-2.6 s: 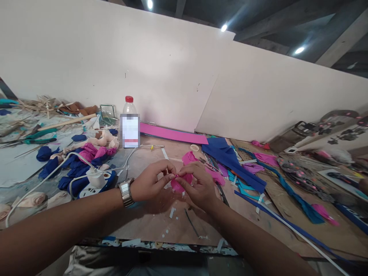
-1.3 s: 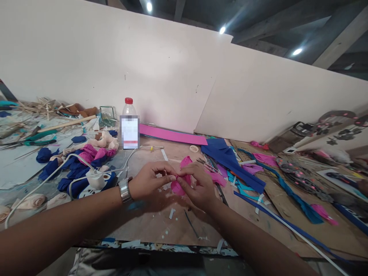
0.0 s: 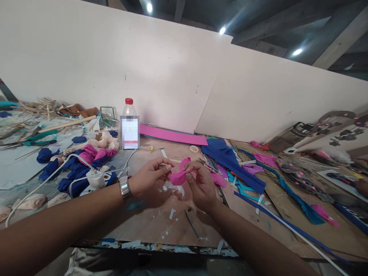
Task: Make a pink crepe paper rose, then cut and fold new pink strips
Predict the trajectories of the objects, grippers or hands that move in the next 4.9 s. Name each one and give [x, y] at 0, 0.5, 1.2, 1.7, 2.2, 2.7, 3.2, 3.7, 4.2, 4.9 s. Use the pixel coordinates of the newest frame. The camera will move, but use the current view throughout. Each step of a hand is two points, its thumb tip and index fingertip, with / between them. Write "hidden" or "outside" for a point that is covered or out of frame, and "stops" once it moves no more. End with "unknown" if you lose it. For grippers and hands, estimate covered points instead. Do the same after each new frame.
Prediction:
left hand: [176, 167]/[175, 167] [175, 168]/[173, 167] [177, 177]/[177, 178] [176, 173]/[176, 176] [177, 174]/[175, 179] [178, 176]/[176, 177] [176, 175]/[175, 176] [176, 175]/[175, 176] [176, 173]/[174, 177] [176, 175]/[177, 174]
right hand: [188, 173]/[186, 173] [187, 172]/[185, 173] [178, 177]/[178, 177] [180, 176]/[179, 176] [178, 176]/[175, 174] [184, 172]/[181, 172] [185, 170]/[184, 171] [176, 176]/[178, 178] stops

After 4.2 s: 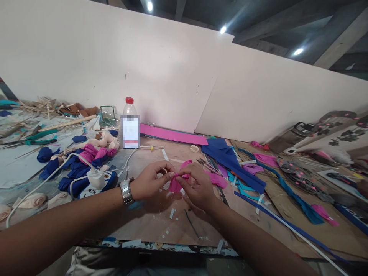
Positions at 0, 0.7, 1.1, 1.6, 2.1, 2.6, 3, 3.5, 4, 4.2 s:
left hand: [177, 173]/[174, 177] [177, 175]/[177, 174] [177, 173]/[176, 173] [178, 176]/[173, 172] [175, 181]/[177, 174] [171, 181]/[173, 183] [175, 175]/[174, 176] [177, 176]/[176, 176] stops

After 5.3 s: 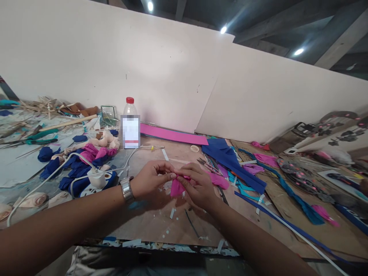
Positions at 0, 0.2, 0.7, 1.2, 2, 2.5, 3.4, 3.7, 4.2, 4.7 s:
pink crepe paper strip: [177, 186] [179, 181] [178, 179] [178, 181] [177, 184] [177, 184] [177, 183] [178, 183] stops

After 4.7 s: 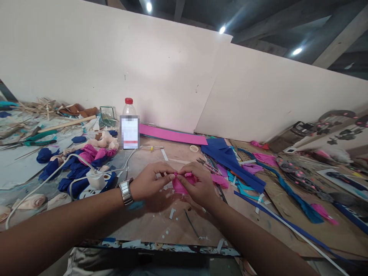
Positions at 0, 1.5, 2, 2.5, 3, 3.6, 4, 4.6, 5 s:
left hand: [176, 176]/[180, 177] [178, 179]/[180, 171] [173, 179]/[178, 172] [176, 177]/[177, 177] [174, 182]/[176, 180] [167, 182]/[176, 176] [177, 176]/[176, 175] [177, 172]/[176, 176] [177, 173]/[178, 176]
right hand: [177, 175]/[178, 176] [184, 169]/[182, 169] [184, 168]/[183, 170] [180, 172]/[180, 174] [178, 175]/[179, 175] [181, 172]/[181, 173] [176, 175]/[179, 176] stops

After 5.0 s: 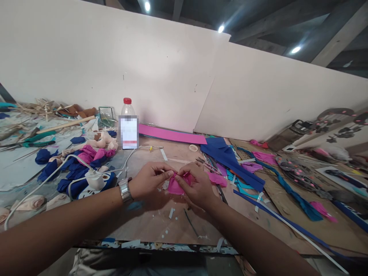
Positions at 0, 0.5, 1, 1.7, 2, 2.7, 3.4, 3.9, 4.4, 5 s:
pink crepe paper strip: [176, 185] [176, 183] [177, 182] [178, 184] [176, 184] [176, 183] [174, 180] [175, 175] [174, 174] [174, 179]
left hand: [176, 172]/[177, 176] [177, 173]/[177, 176] [176, 173]/[181, 175] [177, 177]/[177, 176] [176, 172]/[176, 176] [177, 175]/[179, 176] [176, 173]/[181, 177] [179, 180]/[181, 175] [172, 178]/[177, 172] [176, 174]/[175, 171]
right hand: [176, 175]/[179, 177] [177, 175]/[179, 175] [176, 174]/[179, 175] [176, 175]/[177, 173] [177, 175]/[177, 174] [176, 175]/[177, 173] [177, 174]/[174, 170] stops

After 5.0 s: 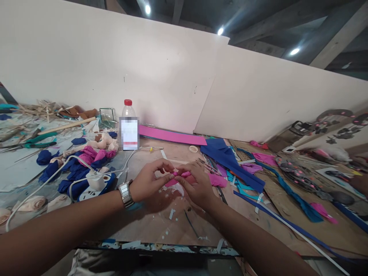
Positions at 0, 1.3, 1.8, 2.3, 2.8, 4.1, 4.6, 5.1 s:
pink crepe paper strip: [174, 179] [173, 181] [174, 180] [173, 179] [175, 176] [177, 176] [176, 174] [177, 171]
left hand: [176, 174]/[175, 171] [175, 174]/[174, 173] [177, 180]/[176, 176] [176, 174]/[176, 174] [177, 175]/[178, 175] [177, 176]/[180, 179] [175, 178]/[179, 175] [170, 181]/[180, 173]
right hand: [175, 176]/[175, 169] [176, 177]/[178, 175] [176, 177]/[178, 177] [178, 176]/[178, 176] [177, 176]/[178, 177] [179, 174]/[174, 172] [181, 172]/[179, 170] [184, 170]/[182, 168]

